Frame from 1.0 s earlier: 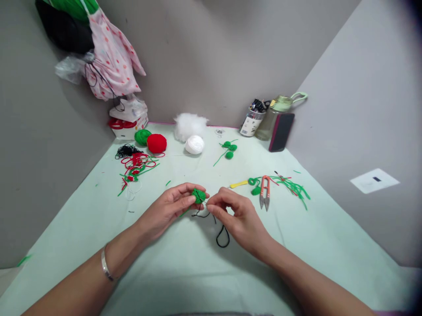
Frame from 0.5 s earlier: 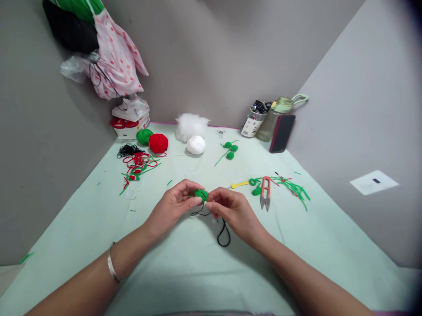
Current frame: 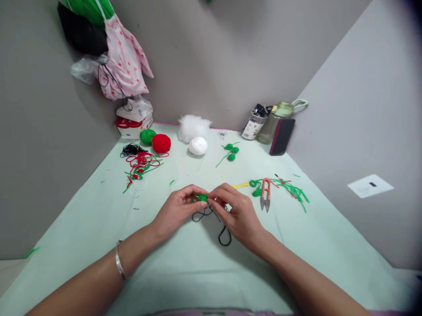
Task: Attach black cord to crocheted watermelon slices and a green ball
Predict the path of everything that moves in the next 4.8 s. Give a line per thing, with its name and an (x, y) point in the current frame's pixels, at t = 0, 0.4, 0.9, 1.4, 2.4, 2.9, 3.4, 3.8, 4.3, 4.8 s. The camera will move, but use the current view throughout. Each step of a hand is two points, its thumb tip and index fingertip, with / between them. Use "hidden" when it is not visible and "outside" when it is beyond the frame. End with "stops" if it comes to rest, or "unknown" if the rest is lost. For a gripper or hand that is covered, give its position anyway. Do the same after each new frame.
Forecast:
long black cord: (223, 230) (222, 218) (212, 213) (222, 200) (237, 182) (219, 184) stops
metal sewing needle: (210, 197) (211, 194) (227, 190) (240, 180) (260, 163) (218, 195) (213, 201) (212, 202) (211, 200) (211, 195)
left hand: (208, 204)/(209, 197) (207, 205)/(208, 200) (208, 205)/(210, 198) (203, 205)/(204, 201) (203, 204)/(203, 201) (201, 198)/(206, 196) (202, 199)/(205, 196) (205, 203)/(205, 198) (207, 209)/(206, 199) (207, 201)/(207, 193)
right hand: (212, 201)/(209, 206) (229, 182)/(225, 188) (243, 164)/(243, 173) unknown

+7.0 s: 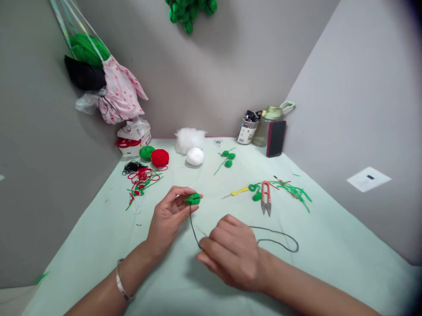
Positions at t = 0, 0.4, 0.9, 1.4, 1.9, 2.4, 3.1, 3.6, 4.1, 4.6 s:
small green crocheted ball: (194, 199) (205, 208) (206, 207) (203, 208) (199, 201) (198, 200) (200, 202) (198, 198) (200, 200) (202, 203)
long black cord: (264, 231) (272, 232) (269, 231) (271, 232) (271, 232) (274, 231) (270, 232) stops
metal sewing needle: (203, 233) (218, 192) (211, 194) (212, 200) (212, 207) (214, 201) (211, 201) (206, 209) stops
left hand: (198, 205)/(194, 194) (206, 214)/(202, 202) (205, 214)/(206, 204) (194, 218)/(201, 203) (200, 207)/(196, 196) (197, 200)/(196, 196) (201, 209)/(195, 195) (195, 200)/(193, 194) (199, 202)/(196, 197) (202, 203)/(200, 202)
right hand: (202, 249)/(203, 247) (211, 217)/(210, 202) (210, 212)/(205, 208) (201, 229)/(200, 227) (215, 222)/(215, 230) (219, 220)/(206, 216) (213, 211)/(215, 214) (212, 216)/(210, 221) stops

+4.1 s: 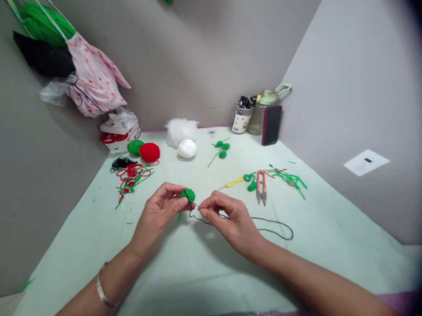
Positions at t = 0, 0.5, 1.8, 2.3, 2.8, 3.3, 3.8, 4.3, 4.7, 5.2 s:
small green crocheted ball: (189, 196) (191, 199) (192, 208) (188, 206) (182, 198) (190, 205) (192, 207) (189, 198) (183, 194) (183, 198)
long black cord: (260, 224) (260, 224) (220, 230) (223, 216) (226, 203) (200, 213) (213, 199) (212, 201) (204, 203) (199, 202)
metal sewing needle: (196, 205) (196, 208) (200, 203) (198, 204) (196, 206) (195, 207) (209, 186) (224, 180) (213, 186) (201, 193)
left hand: (187, 197)/(185, 192) (190, 199)/(189, 198) (198, 212)/(196, 203) (191, 212)/(193, 204) (183, 200)/(187, 194) (191, 204)/(194, 204) (194, 206)/(195, 204) (188, 200)/(192, 190) (181, 193)/(188, 186) (186, 197)/(190, 192)
right hand: (202, 211)/(200, 217) (202, 210)/(200, 217) (212, 187)/(211, 194) unknown

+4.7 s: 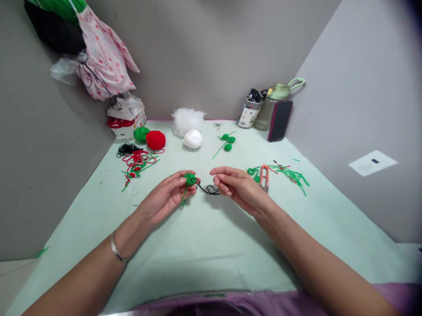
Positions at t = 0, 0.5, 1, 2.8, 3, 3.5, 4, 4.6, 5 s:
small green crocheted ball: (190, 180) (190, 184) (187, 179) (173, 163) (182, 171) (189, 180) stops
long black cord: (210, 190) (205, 189) (199, 204) (220, 193) (212, 196) (203, 200) (200, 203) stops
metal sewing needle: (220, 174) (207, 181) (195, 187) hidden hidden (197, 188) stops
left hand: (188, 180)/(195, 173) (193, 183)/(196, 179) (191, 180)/(197, 174) (170, 164)/(174, 160) (179, 170)/(186, 166) (188, 180)/(195, 175) (189, 181)/(193, 175) stops
right hand: (216, 174)/(212, 174) (210, 172)/(204, 175) (203, 187)/(198, 197) (274, 154)/(271, 164) (211, 184)/(211, 190) (205, 193)/(200, 193) (202, 196)/(198, 197) stops

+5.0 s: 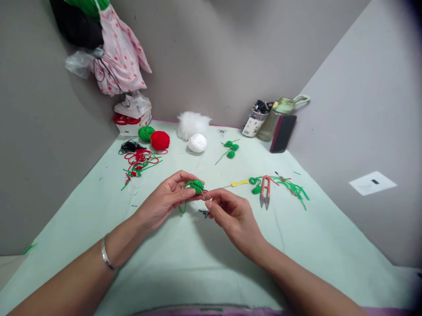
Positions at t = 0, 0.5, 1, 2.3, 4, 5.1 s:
small green crocheted ball: (196, 186) (197, 187) (197, 187) (202, 194) (193, 194) (200, 196)
long black cord: (204, 212) (205, 210) (204, 211) (210, 202) hidden (213, 202)
metal sewing needle: (202, 197) (203, 197) (203, 197) (208, 185) hidden (213, 198)
left hand: (198, 189)/(198, 183) (200, 190)/(198, 185) (198, 191)/(195, 183) (205, 198)/(205, 193) (195, 195)/(198, 194) (200, 198)/(204, 190)
right hand: (207, 203)/(204, 203) (207, 201)/(203, 200) (207, 202)/(201, 199) (210, 193)/(209, 196) unknown

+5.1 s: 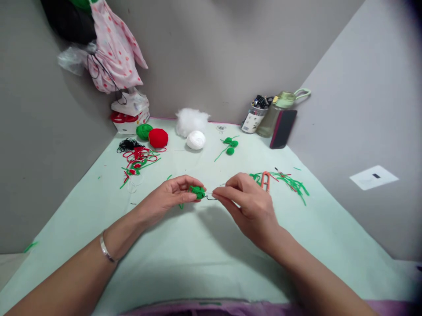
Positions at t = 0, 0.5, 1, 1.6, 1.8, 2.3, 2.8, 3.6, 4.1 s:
left hand: (198, 195)/(202, 187) (199, 196)/(202, 188) (202, 201)/(204, 193) (202, 198)/(202, 190) (202, 197)/(202, 190) (203, 201)/(203, 193) (204, 201)/(203, 193) (202, 199)/(200, 191) (205, 201)/(200, 194)
right hand: (221, 191)/(215, 196) (224, 193)/(216, 203) (212, 197)/(209, 202) (206, 193)/(208, 199) (209, 193)/(207, 196) (210, 195)/(210, 199) (207, 195)/(211, 200) (216, 193)/(207, 193) (211, 193)/(211, 195)

